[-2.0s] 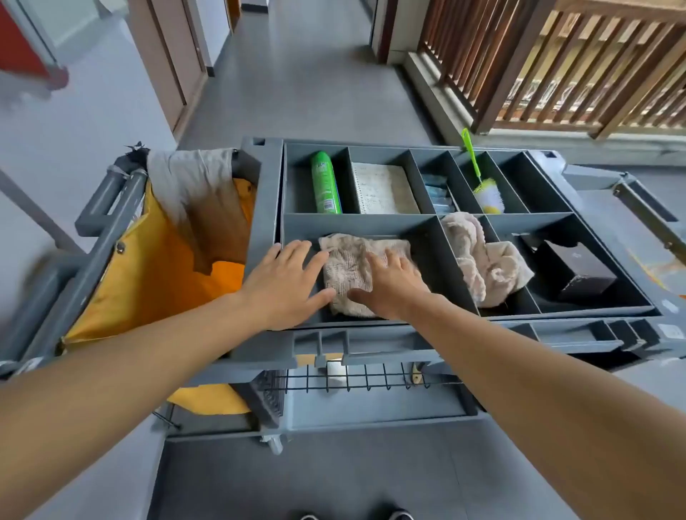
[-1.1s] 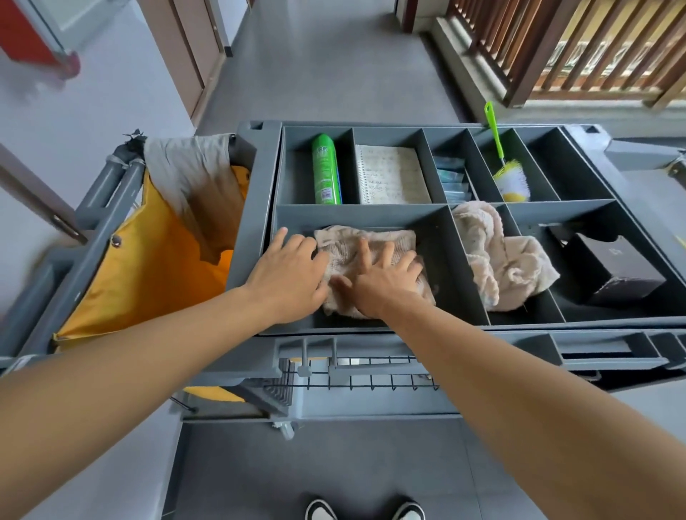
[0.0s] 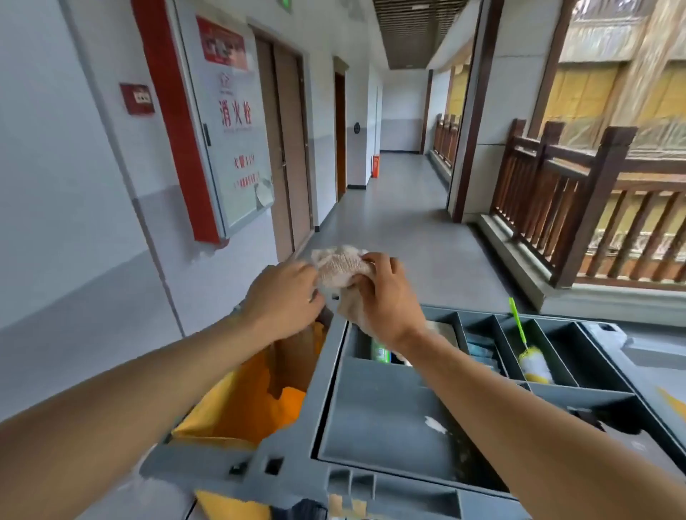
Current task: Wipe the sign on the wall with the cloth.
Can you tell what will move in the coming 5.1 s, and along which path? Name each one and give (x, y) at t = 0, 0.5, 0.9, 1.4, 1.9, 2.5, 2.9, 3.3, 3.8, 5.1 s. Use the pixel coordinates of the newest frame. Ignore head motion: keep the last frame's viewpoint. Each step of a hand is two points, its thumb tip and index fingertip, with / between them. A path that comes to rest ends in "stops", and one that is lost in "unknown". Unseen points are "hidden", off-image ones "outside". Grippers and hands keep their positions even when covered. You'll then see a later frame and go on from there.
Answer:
beige cleaning cloth: (345, 278) (229, 194) outside hidden hidden hidden hidden hidden hidden hidden
left hand: (322, 292)/(313, 291) (137, 202)/(108, 175) unknown
right hand: (360, 276)/(362, 260) (253, 172)/(254, 164) outside unknown

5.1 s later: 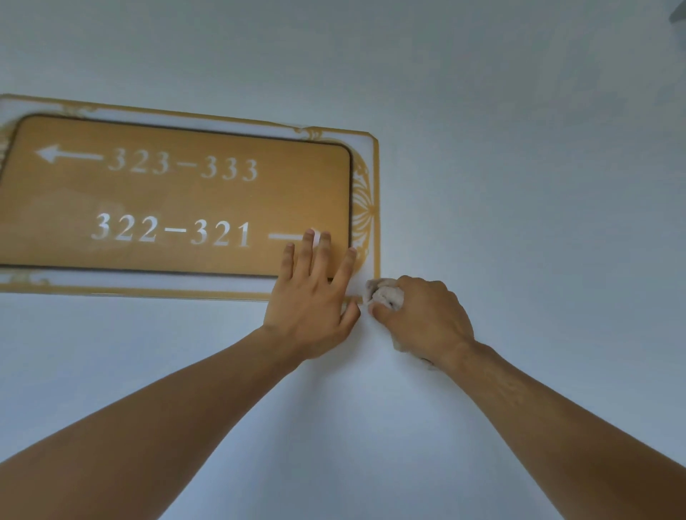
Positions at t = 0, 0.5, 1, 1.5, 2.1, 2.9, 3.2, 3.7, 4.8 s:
beige cleaning cloth: (386, 298) (400, 265) (392, 278) (390, 294) (299, 313) (255, 311) (173, 307) (17, 303) outside
left hand: (354, 296)/(348, 248) (333, 302)/(331, 253) (342, 311)/(323, 266) (320, 336)/(318, 289) (155, 345)/(158, 288) (131, 342)/(133, 291) (22, 324)/(37, 279) outside outside
right hand: (376, 300)/(386, 309) (391, 270)/(402, 261) (383, 281)/(396, 276) (378, 289)/(399, 291) (294, 297)/(317, 308) (244, 297)/(273, 304) (162, 294)/(190, 300) (1, 290)/(37, 295) outside

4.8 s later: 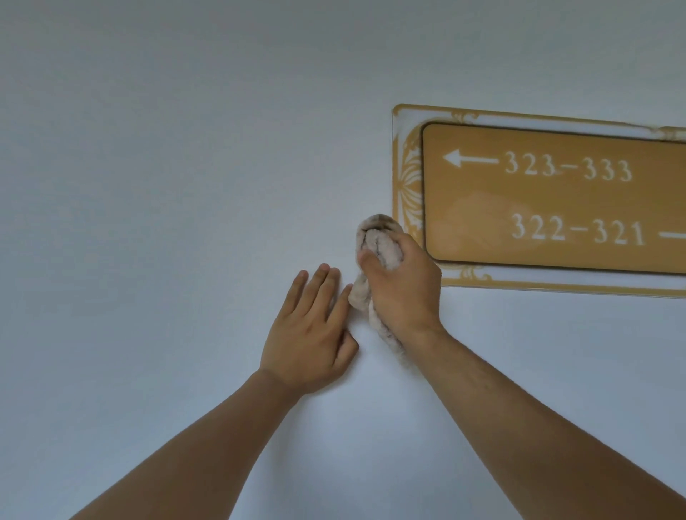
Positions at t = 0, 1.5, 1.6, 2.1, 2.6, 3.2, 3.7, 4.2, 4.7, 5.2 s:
beige cleaning cloth: (376, 257) (398, 101) (396, 102) (388, 155) (392, 255) (463, 253) (454, 120) (394, 94) (396, 111) (424, 128)
left hand: (343, 329)/(341, 288) (328, 254)/(324, 224) (328, 253)/(324, 224) (324, 264)/(319, 228) (332, 280)/(318, 233) (403, 271)/(380, 236) (443, 186)/(419, 147) (441, 185)/(421, 137) (445, 184)/(422, 141) (470, 176)/(417, 147)
right hand: (365, 246)/(371, 232) (398, 98)/(405, 94) (395, 101)/(402, 99) (395, 162)/(392, 157) (399, 274)/(398, 265) (464, 265)/(457, 252) (451, 123)/(448, 116) (405, 92)/(392, 88) (394, 85)/(398, 97) (408, 80)/(422, 97)

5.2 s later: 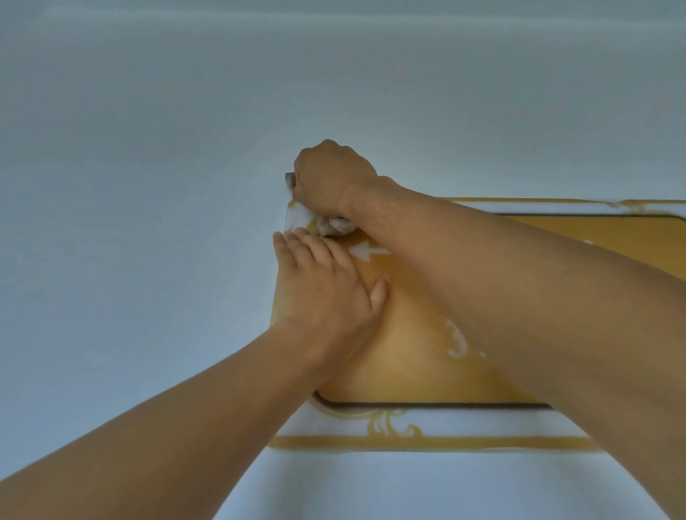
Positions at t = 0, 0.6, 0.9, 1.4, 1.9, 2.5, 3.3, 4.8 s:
beige cleaning cloth: (325, 219) (456, 217) (547, 219) (673, 221) outside outside outside outside
left hand: (379, 272)/(314, 240) (530, 269)/(476, 254) (624, 271)/(566, 254) outside outside outside (660, 360)/outside outside/(628, 256)
right hand: (297, 170)/(312, 186) (427, 175)/(445, 179) (517, 176)/(536, 178) (644, 181)/(676, 191) outside outside outside outside

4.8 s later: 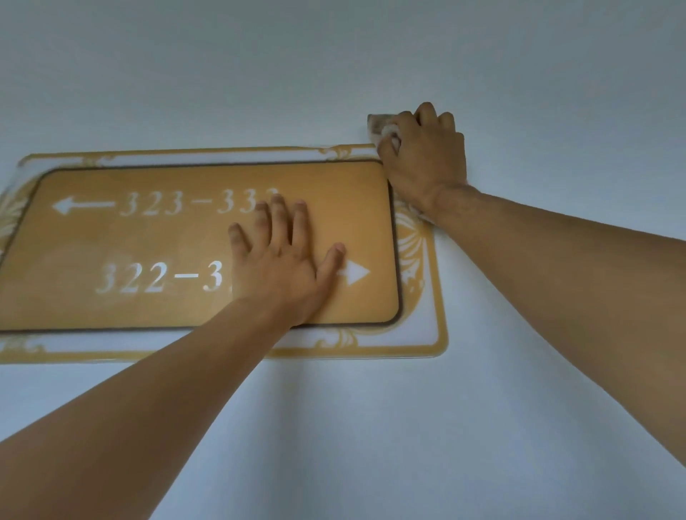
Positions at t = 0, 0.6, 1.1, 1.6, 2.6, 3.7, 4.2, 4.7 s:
beige cleaning cloth: (388, 133) (377, 172) (380, 230) (380, 304) (376, 189) (311, 190) (275, 296) (254, 399)
left hand: (336, 242)/(297, 201) (318, 248)/(293, 211) (317, 264)/(290, 222) (313, 283)/(286, 236) (261, 259)/(239, 221) (252, 265)/(236, 227) (250, 311)/(237, 267) (205, 382)/(201, 368)
right hand: (391, 133)/(397, 130) (371, 175)/(382, 161) (373, 241)/(387, 225) (377, 324)/(387, 304) (372, 190)/(382, 176) (296, 187)/(316, 177) (272, 311)/(287, 287) (251, 411)/(255, 388)

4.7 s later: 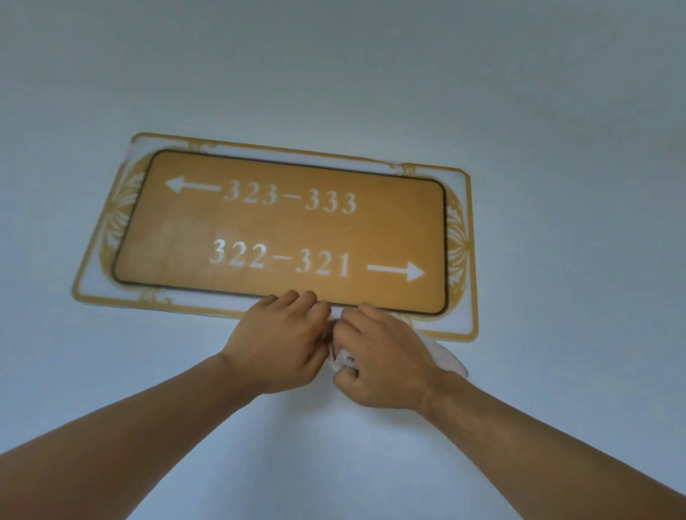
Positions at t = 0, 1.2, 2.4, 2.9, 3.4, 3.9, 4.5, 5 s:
beige cleaning cloth: (348, 356) (391, 174) (298, 360) (355, 199) (334, 158) (274, 196) (237, 291) (220, 317)
left hand: (315, 340)/(306, 330) (270, 270)/(265, 242) (250, 300)/(255, 276) (208, 270)/(211, 229) (201, 255)/(201, 215) (198, 250)/(192, 214) (201, 255)/(194, 220) (177, 250)/(176, 221)
right hand: (347, 364)/(349, 349) (376, 160)/(393, 155) (290, 369)/(289, 372) (355, 205)/(354, 189) (322, 149)/(334, 146) (256, 196)/(263, 190) (217, 311)/(219, 293) (202, 330)/(209, 316)

